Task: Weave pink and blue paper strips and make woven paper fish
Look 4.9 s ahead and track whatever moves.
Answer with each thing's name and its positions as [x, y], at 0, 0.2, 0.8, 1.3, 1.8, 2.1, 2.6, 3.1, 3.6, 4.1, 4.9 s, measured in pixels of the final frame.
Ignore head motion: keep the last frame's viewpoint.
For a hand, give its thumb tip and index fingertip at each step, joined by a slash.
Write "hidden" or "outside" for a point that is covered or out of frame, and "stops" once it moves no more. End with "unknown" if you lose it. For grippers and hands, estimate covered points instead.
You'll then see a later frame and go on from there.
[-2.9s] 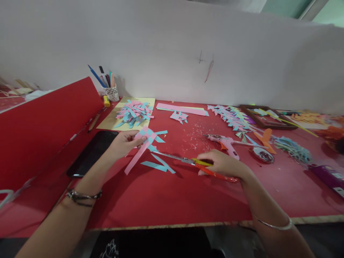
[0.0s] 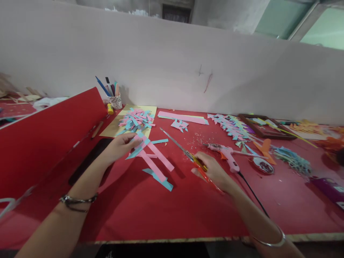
pink and blue woven paper fish: [142, 141] [139, 140] [140, 142] [141, 145] [143, 147] [144, 148] [144, 148] [144, 150] [145, 150] [143, 144] [141, 140]
scissors with red and yellow handles: [195, 160] [191, 161] [194, 166] [195, 163] [194, 168] [194, 169] [194, 169] [194, 170] [195, 171] [193, 165] [193, 169]
left hand: [143, 140]/[135, 148] [139, 138]/[133, 144] [137, 138]/[131, 147] [137, 143]/[133, 147] [139, 142]/[135, 151] [143, 144]/[137, 153] [144, 143]/[138, 154] [144, 144]/[136, 153] [145, 144]/[140, 153] [144, 140]/[141, 147] [139, 136]/[136, 139]
right hand: [189, 169]/[197, 168] [187, 172]/[199, 171] [191, 179]/[198, 173] [193, 178]/[203, 172] [193, 182]/[202, 176] [193, 184]/[201, 176] [195, 183]/[204, 178] [194, 183]/[203, 178] [194, 183]/[205, 179] [192, 176]/[206, 173] [191, 190]/[203, 177]

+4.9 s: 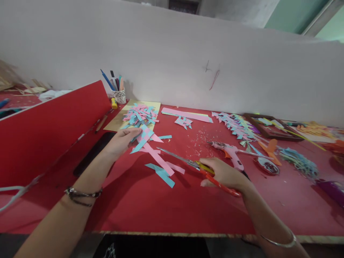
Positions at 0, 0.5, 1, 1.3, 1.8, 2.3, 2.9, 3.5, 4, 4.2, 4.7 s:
pink and blue woven paper fish: [146, 135] [150, 137] [153, 139] [153, 139] [154, 139] [154, 140] [144, 131] [153, 137] stops
scissors with red and yellow handles: [197, 166] [195, 169] [194, 169] [194, 170] [194, 170] [195, 170] [198, 162] [201, 157] stops
left hand: [144, 130]/[141, 133] [148, 134]/[141, 142] [151, 136]/[146, 144] [152, 136]/[146, 145] [152, 136]/[146, 146] [153, 136]/[147, 145] [140, 128]/[140, 132] [148, 135]/[153, 128] [152, 135]/[157, 126] [151, 134]/[155, 124] [151, 134]/[154, 122]
right hand: [195, 186]/[207, 174] [195, 190]/[207, 175] [194, 184]/[207, 175] [193, 184]/[207, 175] [194, 184]/[209, 176] [194, 182]/[210, 175] [193, 169]/[208, 170] [197, 162]/[206, 165] [201, 160]/[207, 165] [209, 152]/[207, 158] [205, 152]/[202, 155]

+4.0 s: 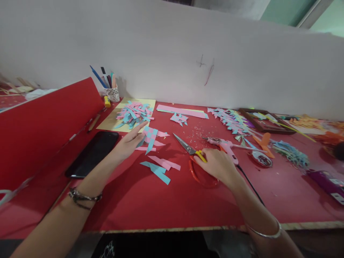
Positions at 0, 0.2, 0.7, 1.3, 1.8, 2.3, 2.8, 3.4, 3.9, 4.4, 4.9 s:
pink and blue woven paper fish: [150, 135] [149, 134] [149, 134] [150, 134] [151, 136] [152, 136] [155, 141] stops
left hand: [145, 133]/[151, 124] [145, 132]/[149, 122] [145, 132]/[148, 120] [145, 133]/[149, 121] [147, 134]/[151, 123] [147, 134]/[149, 124] [152, 138]/[155, 128] [154, 141]/[159, 131] stops
right hand: [196, 156]/[202, 161] [204, 148]/[202, 153] [200, 148]/[198, 151] [197, 149]/[196, 156] [194, 155]/[193, 158] [193, 152]/[193, 159] [189, 155]/[193, 163] [188, 158]/[188, 161] [192, 156]/[191, 158] stops

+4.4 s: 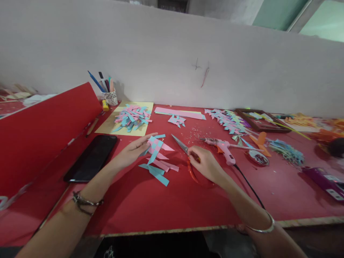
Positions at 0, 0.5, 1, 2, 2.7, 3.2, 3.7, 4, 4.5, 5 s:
pink and blue woven paper fish: [155, 145] [155, 144] [162, 150] [179, 151] [180, 149] [179, 150] [179, 158] [195, 154] [185, 158] [187, 148]
short pink paper strip: [144, 151] [144, 151] [144, 151] [144, 151] [141, 153] [140, 153] [145, 148] [163, 167] [169, 171] [167, 190]
blue paper offcuts: [155, 173] [155, 173] [155, 173] [155, 173] [155, 173] [155, 173] [155, 173] [160, 179] hidden hidden
pink paper offcuts: [164, 166] [164, 166] [164, 166] [164, 166] [164, 166] [164, 166] [164, 166] [169, 170] [170, 171] [168, 190]
left hand: [152, 143]/[157, 134] [151, 143]/[155, 134] [160, 148]/[165, 139] [149, 153]/[149, 145] [139, 156]/[139, 156] [140, 155]/[141, 153] [142, 149]/[141, 154] [160, 180]/[165, 166] [160, 170]/[161, 172] [158, 178]/[158, 182]
right hand: [192, 157]/[189, 158] [190, 157]/[187, 158] [187, 159]/[187, 162] [187, 156]/[188, 162] [187, 153]/[186, 159] [187, 154]/[187, 159] [188, 157]/[186, 163] [200, 153]/[194, 156] [188, 149]/[184, 156] [194, 145]/[190, 148]

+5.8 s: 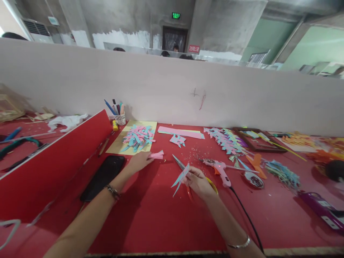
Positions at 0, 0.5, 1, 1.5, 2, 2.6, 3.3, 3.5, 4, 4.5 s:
pink and blue woven paper fish: [182, 176] [176, 180] [171, 176] [167, 188] [155, 187] [149, 181] [149, 182] [145, 180] [144, 180] [148, 188]
small round dish of googly eyes: [254, 180] [254, 180] [254, 180] [254, 180] [254, 180] [255, 181] [257, 185] [263, 190] [194, 168] [156, 165]
right hand: [188, 173]/[185, 175] [182, 173]/[182, 178] [175, 173]/[174, 177] [173, 183]/[173, 190] [218, 181]/[215, 181] [253, 187]/[248, 186] [256, 192]/[253, 193] [260, 198]/[257, 199] [197, 179]/[193, 182] [160, 173]/[158, 175]

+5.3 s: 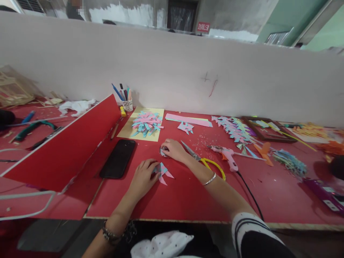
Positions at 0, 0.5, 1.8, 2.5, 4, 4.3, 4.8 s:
pink and blue woven paper fish: [161, 171] [163, 173] [172, 183] [169, 181] [177, 182] stops
scissors with red and yellow handles: [200, 160] [200, 160] [200, 160] [200, 160] [199, 159] [183, 129] [174, 126]
left hand: [156, 172]/[159, 165] [158, 173]/[161, 167] [173, 170]/[174, 169] [167, 170]/[168, 171] [170, 182]/[172, 184] stops
right hand: [164, 149]/[161, 150] [161, 149]/[159, 151] [176, 168]/[176, 170] [173, 177]/[167, 171] [206, 172]/[202, 168] [184, 138]/[184, 136] [177, 133]/[177, 131]

